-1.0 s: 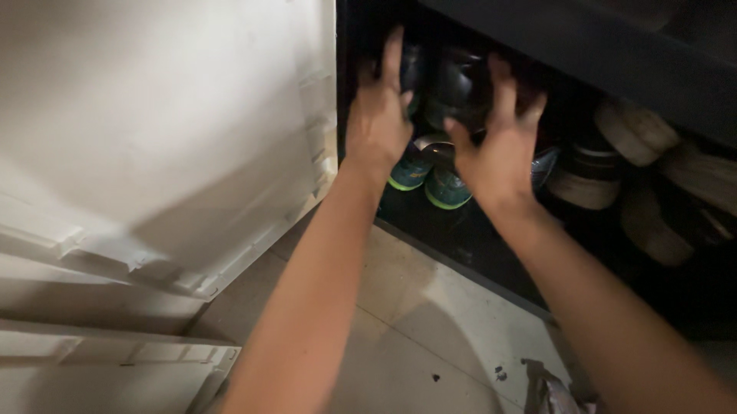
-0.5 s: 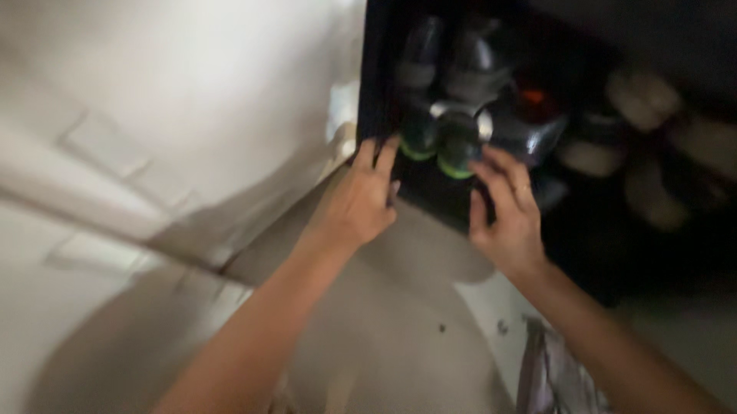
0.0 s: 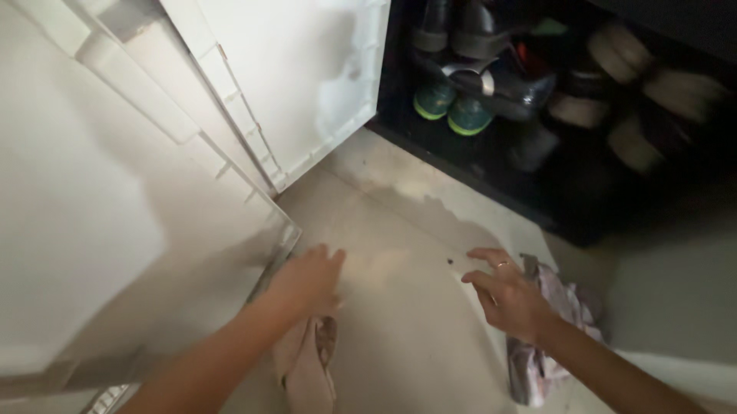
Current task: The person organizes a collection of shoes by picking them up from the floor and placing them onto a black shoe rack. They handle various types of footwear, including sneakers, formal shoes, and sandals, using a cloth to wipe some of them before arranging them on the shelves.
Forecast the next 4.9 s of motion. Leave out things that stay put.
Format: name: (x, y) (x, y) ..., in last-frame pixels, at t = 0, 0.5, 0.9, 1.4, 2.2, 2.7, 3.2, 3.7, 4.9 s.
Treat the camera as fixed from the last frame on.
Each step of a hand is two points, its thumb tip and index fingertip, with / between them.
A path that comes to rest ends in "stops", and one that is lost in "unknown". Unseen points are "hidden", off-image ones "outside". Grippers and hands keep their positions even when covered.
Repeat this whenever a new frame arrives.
pale pink flip-flop sandals: (306, 356) (304, 348) (383, 293) (404, 276) (448, 265) (517, 190) (523, 166) (532, 170) (451, 126)
left hand: (336, 301)/(336, 257) (315, 320)/(313, 282) (367, 291)/(363, 248) (378, 288)/(369, 253) (370, 287)/(355, 270) (478, 227)/(460, 171) (510, 218)/(497, 156) (500, 215)/(499, 153) (439, 179)/(418, 128)
right hand: (480, 288)/(467, 281) (497, 344)/(494, 330) (400, 357)/(415, 323) (425, 338)/(444, 321) (509, 303)/(490, 272) (562, 214)/(571, 191) (573, 202)/(575, 171) (570, 206)/(582, 180) (475, 167)/(481, 132)

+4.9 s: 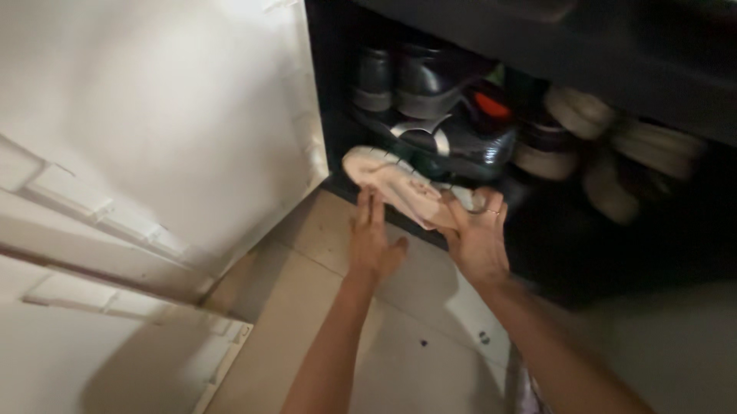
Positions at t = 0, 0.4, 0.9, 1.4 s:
pale pink flip-flop sandals: (411, 190) (409, 182) (408, 201) (419, 262)
left hand: (406, 241)/(376, 187) (401, 240)/(380, 182) (396, 242)/(364, 193) (350, 315)/(341, 272)
right hand: (442, 230)/(445, 193) (441, 221)/(446, 182) (451, 244)/(463, 203) (454, 301)/(463, 281)

